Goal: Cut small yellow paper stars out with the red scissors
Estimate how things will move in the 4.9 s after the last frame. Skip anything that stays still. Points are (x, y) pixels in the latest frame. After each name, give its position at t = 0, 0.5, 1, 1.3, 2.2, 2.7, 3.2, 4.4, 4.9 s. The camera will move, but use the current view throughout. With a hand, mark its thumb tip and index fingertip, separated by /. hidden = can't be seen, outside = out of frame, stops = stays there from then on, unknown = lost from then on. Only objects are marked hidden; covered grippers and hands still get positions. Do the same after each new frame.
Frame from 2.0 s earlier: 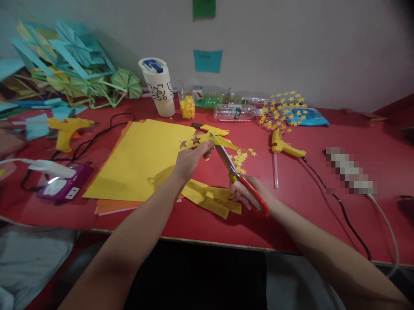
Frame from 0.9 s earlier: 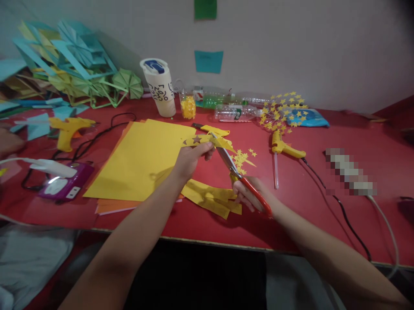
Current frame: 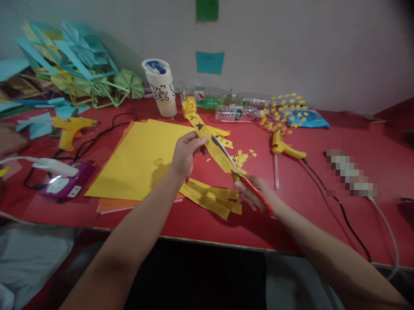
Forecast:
yellow paper strip with star cutouts: (213, 146) (209, 148) (203, 140) (205, 143) (202, 146) (205, 148) (206, 148) (205, 147) (208, 145)
left hand: (206, 139)/(203, 144) (203, 137)/(198, 139) (206, 137)/(202, 135) (207, 136)/(202, 138) (206, 136)/(200, 140) (209, 139)/(204, 142) (213, 140)/(206, 142) (212, 141)/(204, 142) (211, 140)/(203, 147)

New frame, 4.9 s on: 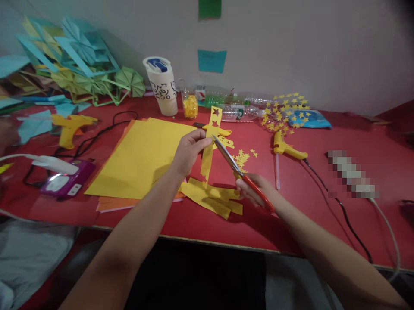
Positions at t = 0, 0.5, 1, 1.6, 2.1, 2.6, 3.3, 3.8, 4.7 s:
yellow paper strip with star cutouts: (210, 145) (216, 143) (216, 143) (215, 144) (208, 140) (206, 139) (201, 141) stops
left hand: (213, 140)/(204, 146) (215, 142)/(213, 148) (214, 142)/(210, 149) (214, 142)/(209, 149) (210, 138)/(204, 142) (209, 135)/(207, 141) (208, 144)/(203, 146) (206, 147)/(202, 149) (205, 149)/(201, 150)

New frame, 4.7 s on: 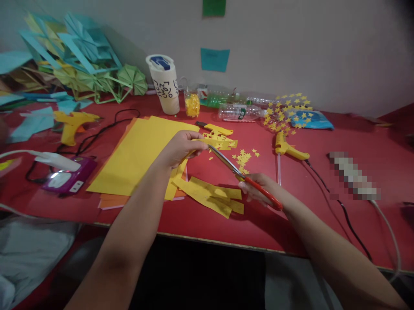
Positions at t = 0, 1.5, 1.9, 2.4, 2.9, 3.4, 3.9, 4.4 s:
red-handled scissors: (244, 177) (244, 173) (244, 173) (244, 173) (245, 174) (250, 167) (244, 171) (244, 172)
yellow paper strip with star cutouts: (202, 142) (216, 142) (215, 143) (215, 143) (211, 142) (215, 135) (204, 124) (200, 122)
left hand: (207, 147)/(203, 149) (218, 141)/(217, 147) (219, 141)/(217, 148) (218, 141)/(215, 149) (214, 142)/(210, 149) (220, 141)/(218, 153) (213, 133)/(213, 141) (211, 133)/(211, 142)
right hand: (230, 186)/(245, 192) (237, 179)/(243, 190) (235, 178)/(243, 190) (235, 179)/(243, 191) (232, 181)/(244, 192) (240, 169)/(245, 184) (231, 177)/(242, 188) (231, 179)/(243, 189)

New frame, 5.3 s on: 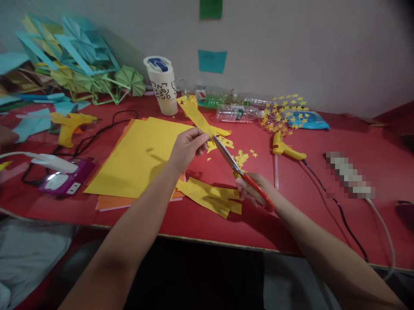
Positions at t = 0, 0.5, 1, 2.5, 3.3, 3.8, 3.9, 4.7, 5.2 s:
yellow paper strip with star cutouts: (198, 119) (201, 119) (201, 119) (198, 120) (197, 129) (197, 130) (197, 130) (198, 123) (214, 115)
left hand: (208, 135)/(207, 142) (207, 139)/(205, 145) (207, 141)/(204, 147) (207, 141)/(204, 146) (214, 141)/(210, 153) (214, 142)/(211, 153) (214, 142)/(211, 152) (212, 140)/(208, 149) (212, 139)/(211, 144)

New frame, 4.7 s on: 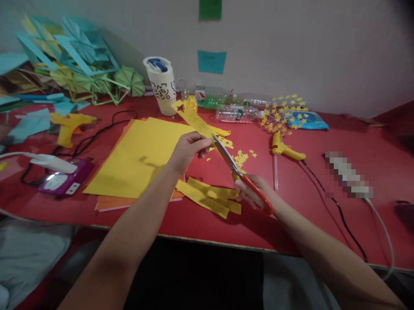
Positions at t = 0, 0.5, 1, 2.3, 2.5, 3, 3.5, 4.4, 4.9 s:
yellow paper strip with star cutouts: (197, 123) (213, 115) (225, 121) (229, 131) (229, 130) (220, 122) (215, 117) stops

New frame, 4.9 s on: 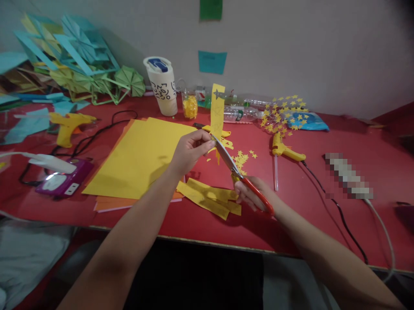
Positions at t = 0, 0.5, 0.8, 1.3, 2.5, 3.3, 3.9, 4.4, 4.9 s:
red-handled scissors: (240, 177) (239, 176) (239, 176) (245, 169) (257, 158) (258, 159) (241, 172) stops
yellow paper strip with star cutouts: (217, 117) (217, 118) (217, 116) (220, 137) (232, 161) (230, 142) (218, 125) (223, 132) (222, 131)
small yellow paper offcut: hidden hidden hidden (216, 157) (210, 139) (210, 139) hidden hidden hidden
left hand: (215, 143)/(210, 149) (215, 143)/(210, 148) (214, 143)/(210, 147) (218, 147)/(214, 152) (223, 162)/(222, 158) (223, 150)/(219, 155) (209, 135)/(207, 141) (215, 140)/(210, 145) (213, 143)/(210, 147)
right hand: (227, 183)/(242, 193) (226, 185)/(240, 193) (226, 184)/(239, 193) (232, 177)/(241, 185) (242, 163)/(251, 171) (245, 166)/(248, 177) (230, 180)/(244, 187) (230, 181)/(243, 187) (229, 183)/(243, 190)

